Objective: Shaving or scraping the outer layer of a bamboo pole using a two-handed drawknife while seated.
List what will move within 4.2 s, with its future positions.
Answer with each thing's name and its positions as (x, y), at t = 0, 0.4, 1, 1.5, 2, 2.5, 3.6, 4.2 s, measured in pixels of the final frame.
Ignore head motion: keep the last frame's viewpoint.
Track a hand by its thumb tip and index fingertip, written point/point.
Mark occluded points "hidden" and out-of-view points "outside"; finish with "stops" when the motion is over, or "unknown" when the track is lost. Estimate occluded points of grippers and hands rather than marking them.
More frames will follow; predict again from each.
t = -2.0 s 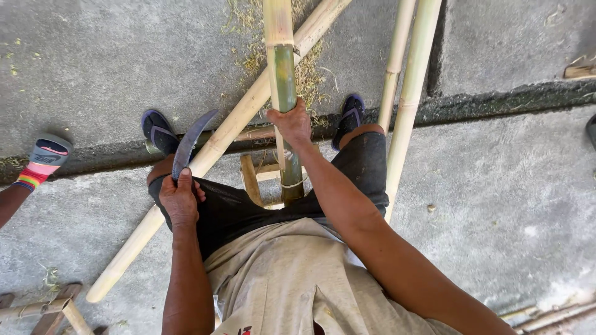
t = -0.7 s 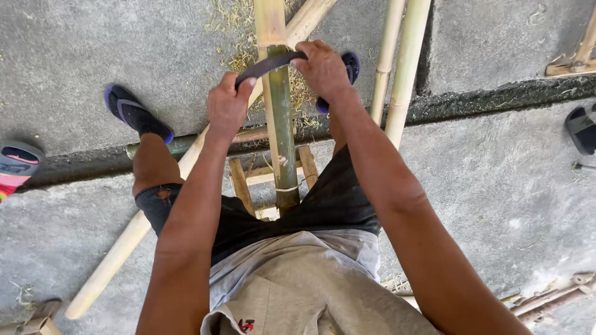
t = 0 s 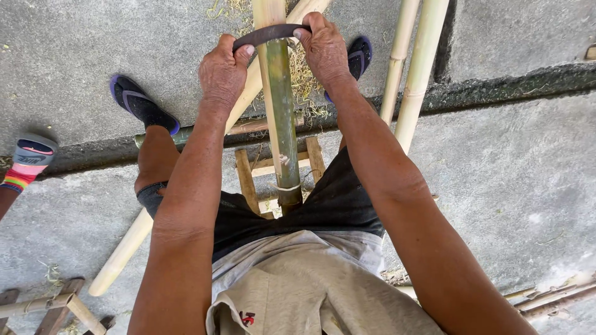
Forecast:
curved dark knife: (268, 33) (269, 35) (273, 97) (279, 169) (277, 135) (263, 44) (275, 135) (286, 181)
left hand: (250, 47)/(238, 50) (250, 51)/(238, 55) (257, 110)/(244, 112) (267, 182)/(257, 183) (262, 147)/(253, 148) (245, 58)/(234, 61) (261, 146)/(251, 148) (274, 193)/(264, 190)
right hand: (295, 32)/(305, 29) (295, 36)/(305, 34) (298, 94)/(310, 87) (306, 163)/(313, 159) (303, 130)/(313, 129) (291, 45)/(300, 41) (300, 133)/(309, 128) (314, 186)/(318, 173)

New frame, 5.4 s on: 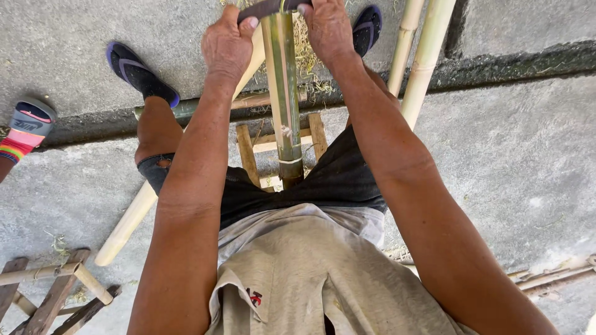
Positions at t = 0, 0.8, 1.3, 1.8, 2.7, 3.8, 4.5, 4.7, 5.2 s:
curved dark knife: (270, 6) (282, 121) (276, 52) (271, 14) (278, 124) (284, 130) (283, 131) (284, 145) (282, 127)
left hand: (253, 19)/(243, 18) (269, 132)/(260, 136) (257, 66)/(249, 72) (253, 29)/(244, 32) (266, 133)/(257, 137) (270, 146)/(260, 143) (268, 153)/(262, 152) (272, 159)/(262, 157) (267, 144)/(259, 142)
right hand: (301, 6)/(310, 1) (309, 120)/(314, 116) (304, 52)/(312, 49) (300, 9)/outside (306, 120)/(313, 113) (313, 134)/(318, 122) (314, 141)/(318, 133) (312, 146)/(317, 141) (313, 131)/(318, 125)

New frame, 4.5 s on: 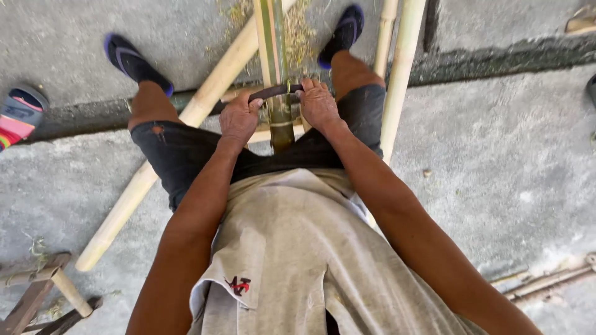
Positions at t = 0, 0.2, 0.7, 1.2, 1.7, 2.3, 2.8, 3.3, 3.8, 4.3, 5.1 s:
curved dark knife: (272, 91) (272, 105) (270, 85) (272, 129) (266, 24) outside outside (266, 11) (265, 44) (268, 88) outside
left hand: (258, 109)/(252, 111) (262, 114)/(252, 115) (257, 98)/(249, 99) (259, 125)/(251, 124) (254, 33)/(245, 42) outside outside (254, 20)/(247, 24) (253, 52)/(246, 58) (258, 94)/(252, 100) (252, 0)/(246, 1)
right hand: (300, 103)/(304, 97) (299, 108)/(303, 104) (299, 92)/(303, 88) (298, 122)/(302, 118) (290, 21)/(300, 28) outside outside (292, 8)/(300, 6) (291, 41)/(299, 40) (294, 85)/(301, 83) outside

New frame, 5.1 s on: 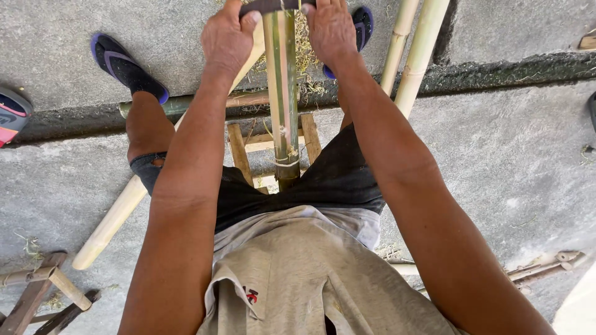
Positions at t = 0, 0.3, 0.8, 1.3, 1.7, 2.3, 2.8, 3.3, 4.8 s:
curved dark knife: (272, 5) (275, 59) (270, 3) (275, 67) (278, 119) (279, 124) (279, 133) (278, 125) (225, 117)
green partly shaved bamboo pole: (282, 89) (282, 89) (282, 89) (282, 89) (282, 89) (282, 89) (282, 89) (282, 89) (284, 101)
left hand: (256, 17)/(249, 16) (257, 65)/(250, 73) (255, 19)/(243, 25) (261, 76)/(251, 81) (268, 126)/(258, 126) (268, 133)/(258, 133) (267, 140)/(259, 137) (266, 139)/(256, 139) (220, 142)/(222, 151)
right hand: (308, 8)/outside (306, 59)/(317, 42) (303, 10)/outside (305, 70)/(317, 46) (308, 119)/(318, 97) (307, 128)/(316, 112) (309, 131)/(313, 121) (308, 133)/(314, 123) (282, 178)/(288, 171)

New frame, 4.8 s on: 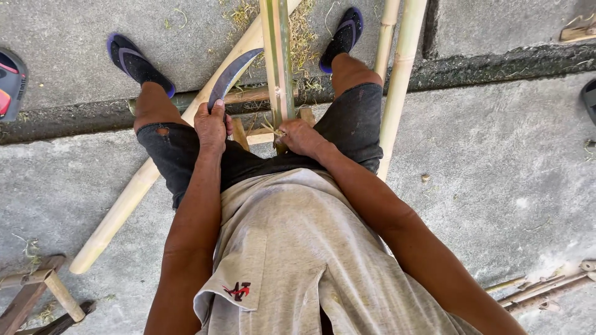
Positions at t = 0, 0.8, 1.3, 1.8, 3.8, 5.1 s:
curved dark knife: (226, 77) outside outside (262, 31) hidden outside
green partly shaved bamboo pole: (279, 73) (270, 47) stops
left hand: (221, 100)/(223, 109) (247, 8)/(239, 20) outside/(245, 1) (254, 39)/(245, 47) unknown
right hand: (277, 140)/(283, 134) outside outside (285, 25)/(297, 29) unknown

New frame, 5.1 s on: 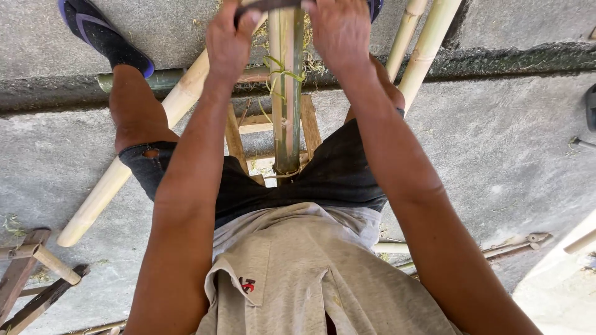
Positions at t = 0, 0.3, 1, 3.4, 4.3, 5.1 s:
curved dark knife: (270, 3) (271, 32) (272, 85) hidden (279, 84) (276, 68)
left hand: (257, 12)/(246, 14) outside (262, 84)/(257, 90) outside/(242, 4) (266, 90)/(256, 94) (260, 77)/(250, 84)
right hand: (312, 9)/(322, 9) outside/(327, 2) (299, 88)/(313, 90) unknown

